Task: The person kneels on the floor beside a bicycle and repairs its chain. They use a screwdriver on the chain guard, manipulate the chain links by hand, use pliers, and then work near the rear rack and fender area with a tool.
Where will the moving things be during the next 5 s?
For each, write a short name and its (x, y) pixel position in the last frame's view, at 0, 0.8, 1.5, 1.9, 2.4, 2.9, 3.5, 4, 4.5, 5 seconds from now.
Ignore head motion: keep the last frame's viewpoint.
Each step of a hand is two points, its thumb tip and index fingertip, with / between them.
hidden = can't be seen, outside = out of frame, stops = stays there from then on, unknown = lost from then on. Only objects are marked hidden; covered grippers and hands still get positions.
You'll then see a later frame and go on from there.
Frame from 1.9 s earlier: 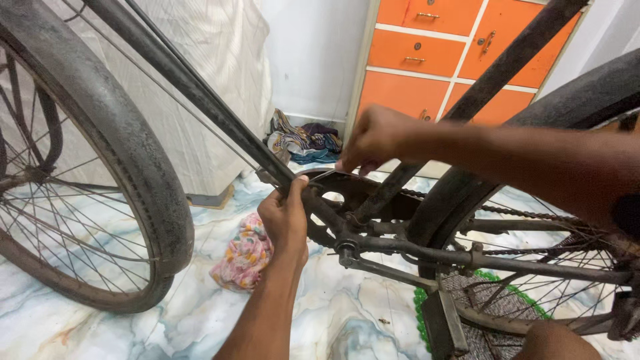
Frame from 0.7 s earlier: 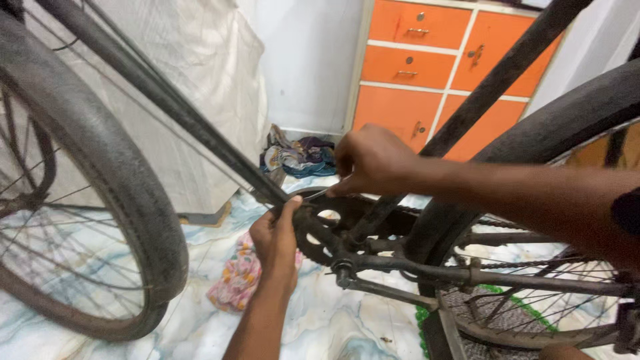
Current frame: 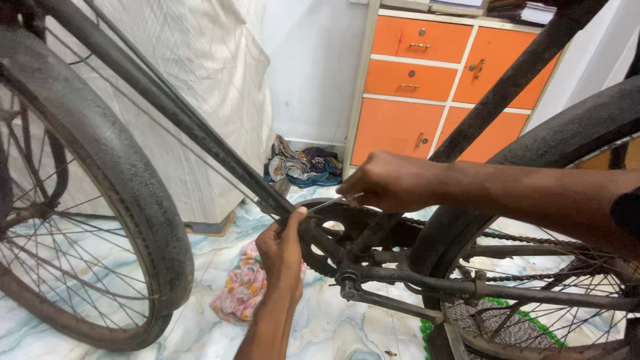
red-handled screwdriver: (348, 196) (331, 199) (336, 192) (338, 197) (328, 193) (337, 193) (339, 194) (326, 200) (342, 199) (333, 198)
right hand: (351, 204)/(340, 194) (329, 211)/(338, 198) (334, 200)/(341, 187) (332, 208)/(342, 195) (321, 197)/(339, 193) (336, 205)/(348, 199) (337, 208)/(346, 194) (322, 201)/(347, 206) (329, 203)/(349, 217) (340, 205)/(325, 202)

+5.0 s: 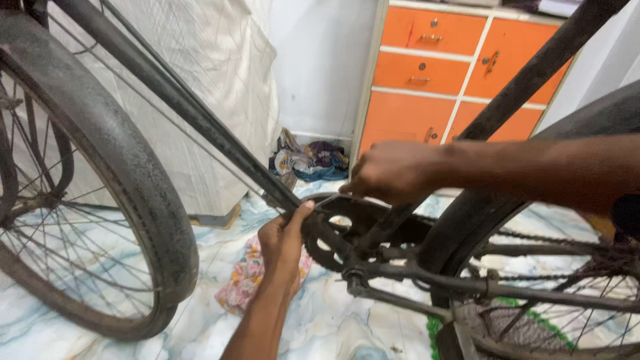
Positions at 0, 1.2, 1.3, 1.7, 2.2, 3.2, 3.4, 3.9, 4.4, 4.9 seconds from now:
red-handled screwdriver: (344, 192) (345, 171) (346, 171) (350, 188) (342, 190) hidden hidden (415, 38) outside hidden
left hand: (309, 205)/(314, 210) (308, 204)/(313, 212) (308, 204)/(314, 210) (309, 204)/(313, 213) (309, 205)/(315, 209) (276, 204)/(306, 215) (288, 218)/(299, 229) (385, 186)/(393, 193) outside outside
right hand: (352, 199)/(335, 196) (324, 179)/(339, 187) (325, 175)/(337, 186) (351, 192)/(356, 185) (347, 194)/(341, 192) (339, 166)/(334, 164) (358, 147)/(353, 146) (417, 29)/(401, 48) outside unknown

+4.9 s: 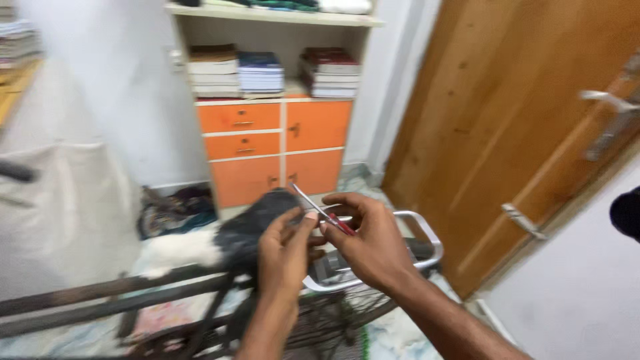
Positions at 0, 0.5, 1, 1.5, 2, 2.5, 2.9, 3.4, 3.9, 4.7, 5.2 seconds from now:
red-handled screwdriver: (328, 216) (432, 175) (463, 134) (415, 123) (343, 127) (264, 144) (255, 181) (233, 219) (209, 286) (220, 331) (214, 332)
black metal chain guard: (218, 333) (218, 333) (218, 333) (218, 333) (218, 333) (218, 333) (218, 333) (218, 333) (218, 333) (216, 350) (213, 357)
left hand: (310, 217)/(309, 211) (388, 199)/(386, 198) (387, 181)/(381, 184) (374, 181)/(366, 186) (319, 214)/(314, 218) (283, 203)/(279, 213) (313, 234)/(310, 244) (292, 263)/(289, 273) (258, 308)/(259, 323) (272, 336)/(273, 342) (257, 335)/(282, 347)
right hand: (327, 229)/(326, 205) (432, 184)/(426, 165) (461, 139)/(451, 128) (420, 127)/(408, 123) (348, 130)/(335, 129) (272, 152)/(260, 158) (270, 193)/(263, 203) (248, 228)/(245, 239) (223, 287)/(221, 294) (234, 339)/(227, 349) (234, 341)/(226, 353)

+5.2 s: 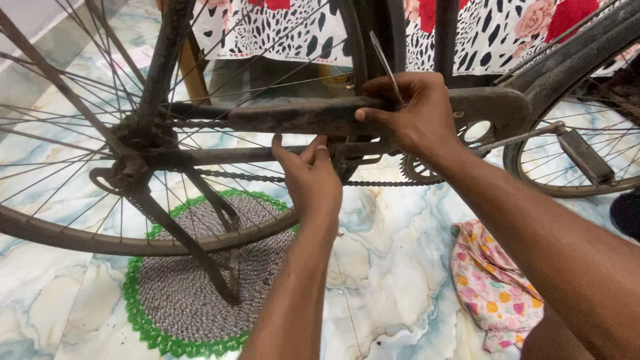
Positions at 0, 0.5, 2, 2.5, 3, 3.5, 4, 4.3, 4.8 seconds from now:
red-handled screwdriver: (398, 94) (396, 90) (344, 148) (379, 297) (387, 327) stops
red and black pliers: outside outside outside outside outside outside (329, 208) (334, 193) (325, 192)
black metal chain guard: (385, 115) (380, 113) (383, 101) (383, 133) (379, 133) (388, 127) (389, 93) (390, 96) (389, 109)
left hand: (318, 149)/(275, 138) (335, 159)/(294, 137) (309, 106)/(309, 126) (296, 145)/(304, 158) (300, 159)/(301, 156) (298, 153)/(300, 156) (284, 82)/(286, 100) (286, 86)/(285, 104) (283, 110)/(294, 129)
right hand: (358, 116)/(365, 86) (355, 112)/(363, 85) (343, 143)/(333, 165) (378, 302)/(379, 291) outside outside (318, 207)/(319, 198) (322, 178)/(319, 180) (313, 180)/(310, 181)

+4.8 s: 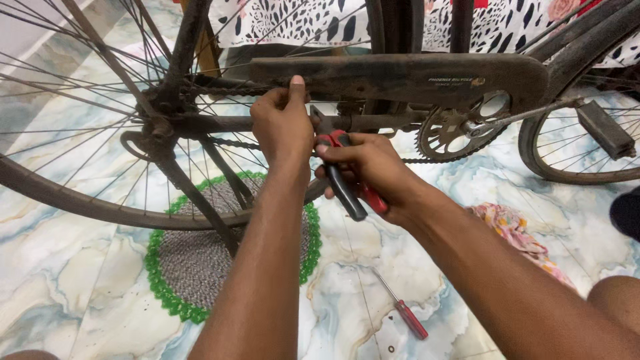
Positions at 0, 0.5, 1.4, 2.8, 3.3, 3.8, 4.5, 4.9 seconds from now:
red and black pliers: (338, 150) (330, 135) (392, 150) (420, 303) (420, 298) stops
black metal chain guard: (402, 79) (403, 76) (405, 85) hidden hidden (404, 107) (399, 107) (403, 104)
left hand: (298, 79)/(308, 100) (296, 77)/(303, 103) (290, 92)/(304, 107) unknown
right hand: (326, 147)/(323, 150) (315, 126)/(312, 133) (366, 151)/(376, 145) (413, 315)/(419, 294) (396, 326)/(392, 320) (395, 352)/(388, 346) (391, 358)/(391, 359) (387, 357)/(385, 352)

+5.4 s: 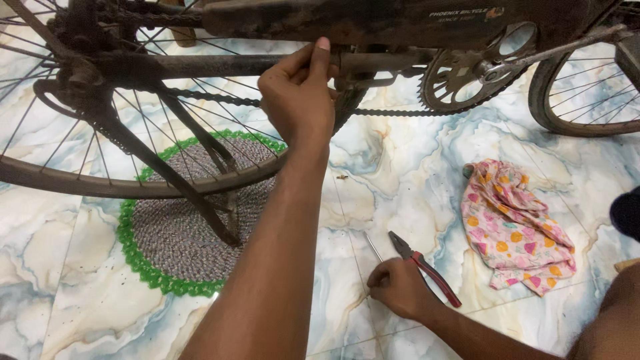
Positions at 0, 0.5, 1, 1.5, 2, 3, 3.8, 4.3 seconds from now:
left hand: (324, 39)/(317, 46) (389, 128)/(393, 130) (391, 119)/(396, 126) (393, 122)/(396, 124) (398, 114)/(398, 109) (317, 23)/(312, 29) (316, 8)/(308, 17) (318, 7)/(308, 12)
right hand: (373, 292)/(370, 282) (404, 134)/(407, 124) (411, 130)/(409, 113) (408, 131)/(411, 117) (406, 118)/(406, 100) (350, 31)/(346, 25) (345, 27)/(338, 27) (345, 25)/(343, 23)

